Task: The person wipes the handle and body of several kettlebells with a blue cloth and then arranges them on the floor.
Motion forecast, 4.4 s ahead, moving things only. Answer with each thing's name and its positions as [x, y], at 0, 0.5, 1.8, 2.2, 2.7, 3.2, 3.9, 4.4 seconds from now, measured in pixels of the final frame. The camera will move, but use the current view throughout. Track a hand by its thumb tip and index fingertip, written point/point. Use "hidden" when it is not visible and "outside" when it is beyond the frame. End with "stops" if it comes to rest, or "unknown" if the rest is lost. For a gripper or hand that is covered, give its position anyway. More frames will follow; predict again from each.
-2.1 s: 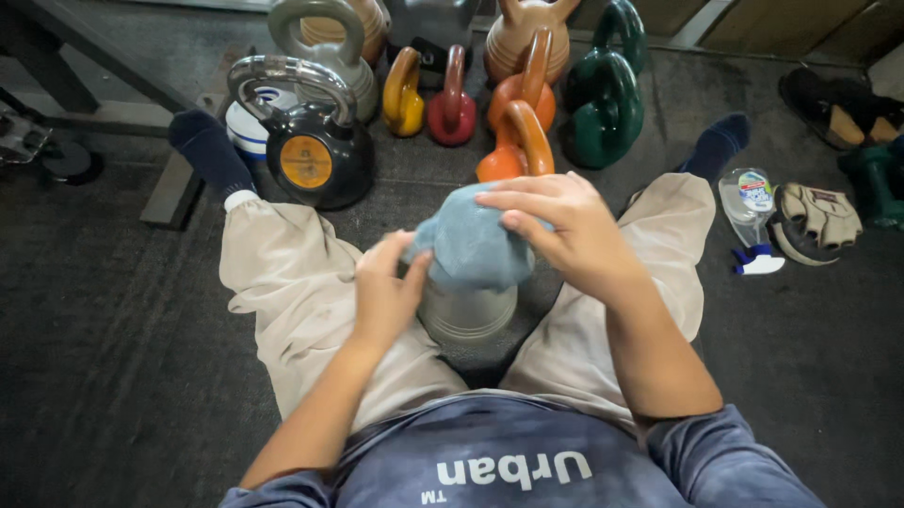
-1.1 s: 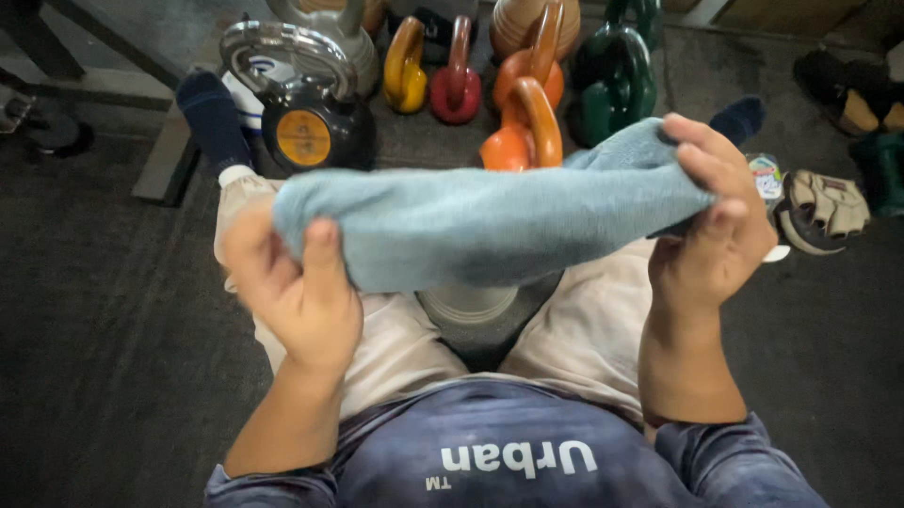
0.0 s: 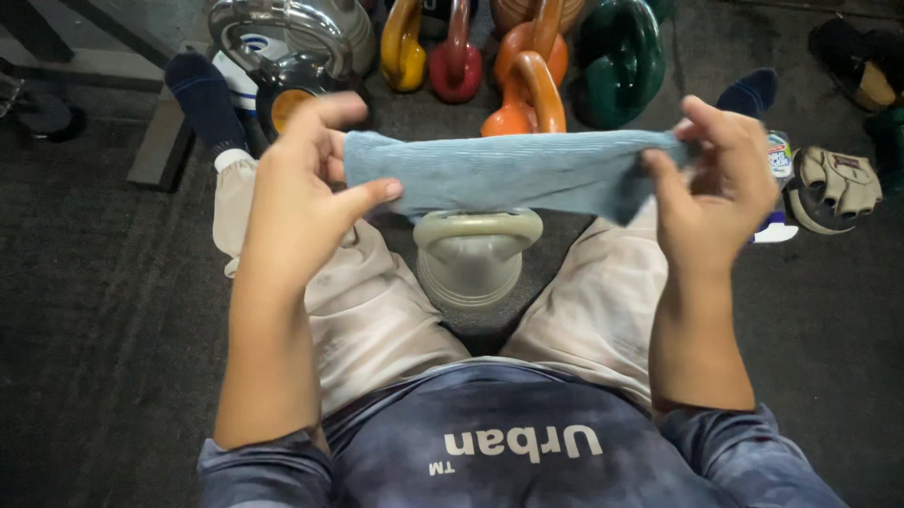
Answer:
blue cloth: [506, 174] [508, 214] [470, 238] [486, 237] [499, 237] [467, 225] [476, 251] [482, 229]
left hand: [397, 198]/[368, 120] [373, 174]/[362, 168] [469, 232]/[453, 199] [489, 260]/[489, 212] [493, 252]/[487, 216] [473, 218]/[477, 206] [464, 238]/[447, 197] [487, 251]/[491, 201]
right hand: [647, 150]/[691, 112] [645, 136]/[685, 101] [426, 217]/[456, 205] [487, 215]/[493, 202] [493, 215]/[495, 211] [474, 207]/[488, 212] [411, 218]/[449, 222] [487, 212]/[496, 193]

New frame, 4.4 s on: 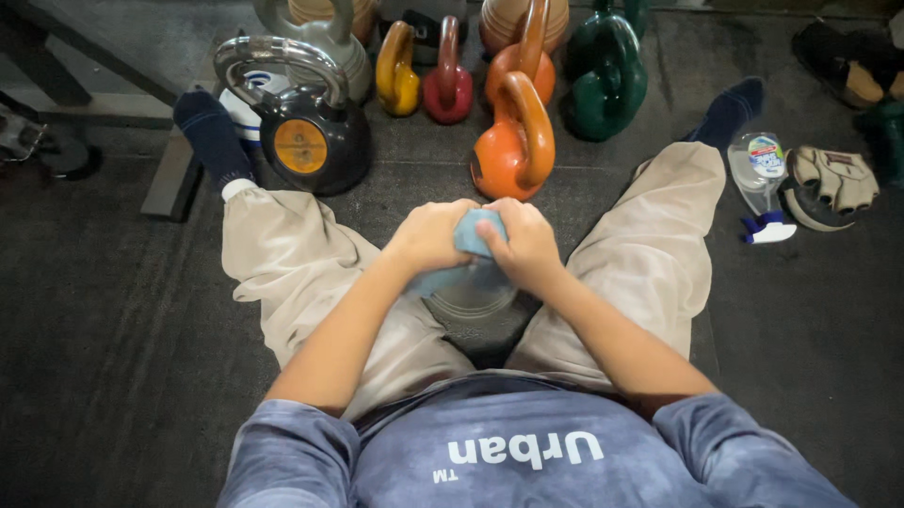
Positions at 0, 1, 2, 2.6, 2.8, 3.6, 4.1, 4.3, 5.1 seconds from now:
blue cloth: [473, 247] [468, 244] [471, 263] [467, 263] [465, 255] [466, 260] [462, 263] [462, 266] [462, 252]
left hand: [479, 268]/[481, 219] [490, 251]/[466, 220] [472, 266]/[443, 230] [472, 280]/[467, 251] [475, 277]/[467, 238] [474, 252]/[461, 237] [479, 267]/[467, 234] [477, 267]/[465, 234] [463, 262]/[456, 237]
right hand: [476, 231]/[484, 212] [475, 237]/[481, 223] [430, 250]/[462, 244] [446, 243]/[464, 248] [449, 241]/[468, 242] [454, 225]/[479, 227] [455, 220]/[478, 236] [457, 221]/[482, 236] [462, 216]/[488, 230]

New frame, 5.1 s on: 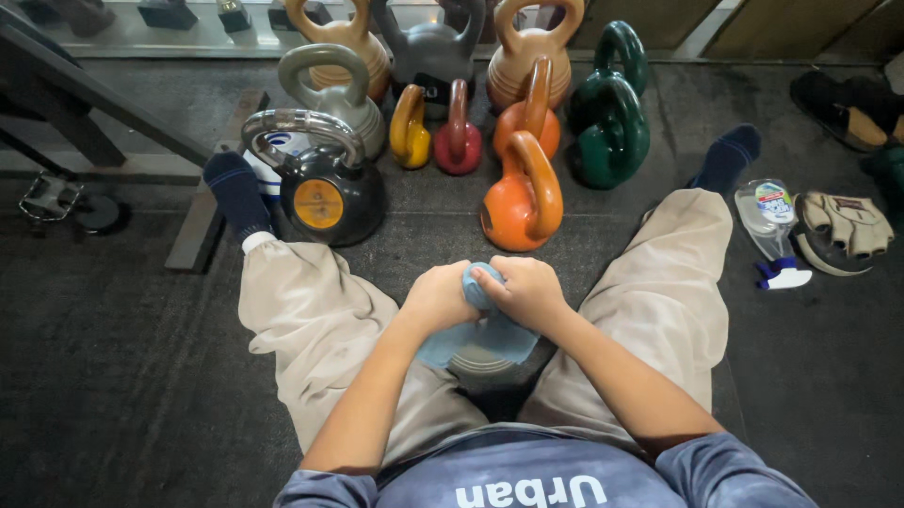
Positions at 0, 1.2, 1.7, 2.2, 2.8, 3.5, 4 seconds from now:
left hand: [479, 324]/[471, 298] [490, 327]/[461, 282] [492, 316]/[467, 276] [519, 329]/[501, 283] [480, 311]/[456, 276] [476, 317]/[459, 279] [504, 306]/[512, 278]
right hand: [477, 279]/[503, 291] [431, 279]/[462, 292] [462, 295]/[471, 282] [517, 282]/[511, 274] [450, 297]/[476, 290] [467, 303]/[467, 280] [534, 296]/[526, 269]

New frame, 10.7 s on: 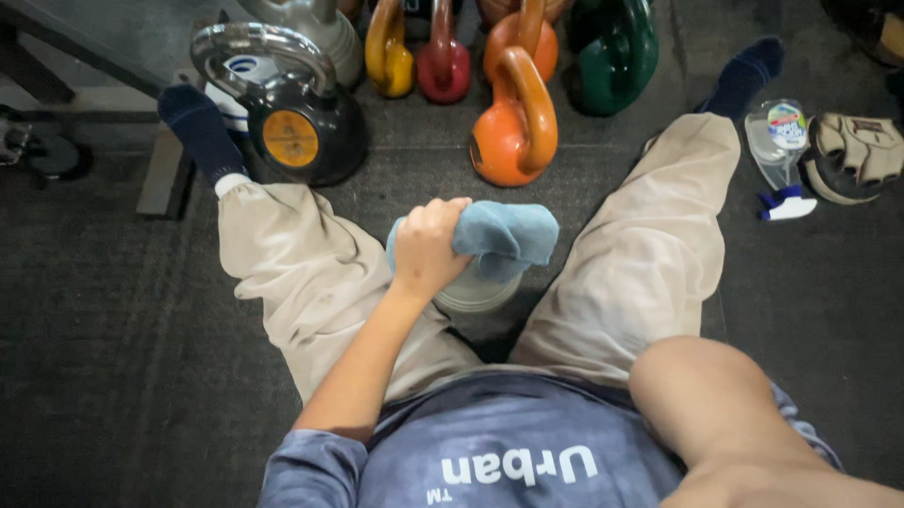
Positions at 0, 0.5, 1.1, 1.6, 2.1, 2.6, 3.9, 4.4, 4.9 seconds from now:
blue cloth: [487, 236] [482, 239] [461, 254] [464, 261] [467, 257] [462, 267] [456, 268] [462, 255] [466, 259]
left hand: [469, 251]/[468, 210] [469, 252]/[466, 213] [466, 258]/[457, 218] [447, 268]/[446, 222] [511, 231]/[492, 219] [410, 242]/[427, 223] [432, 246]/[432, 224] [478, 230]/[468, 231] [463, 235]/[459, 222]

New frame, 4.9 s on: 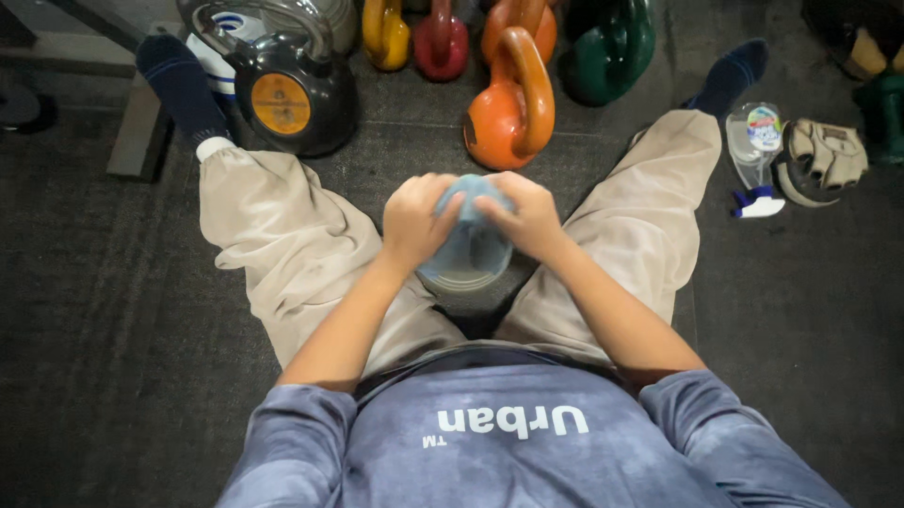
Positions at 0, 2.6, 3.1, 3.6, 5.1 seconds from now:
blue cloth: [466, 229] [456, 230] [457, 236] [468, 225] [483, 214]
right hand: [478, 205]/[481, 192] [496, 214]/[480, 194] [396, 218]/[397, 196] [464, 230]/[429, 211] [504, 165]/[485, 172]

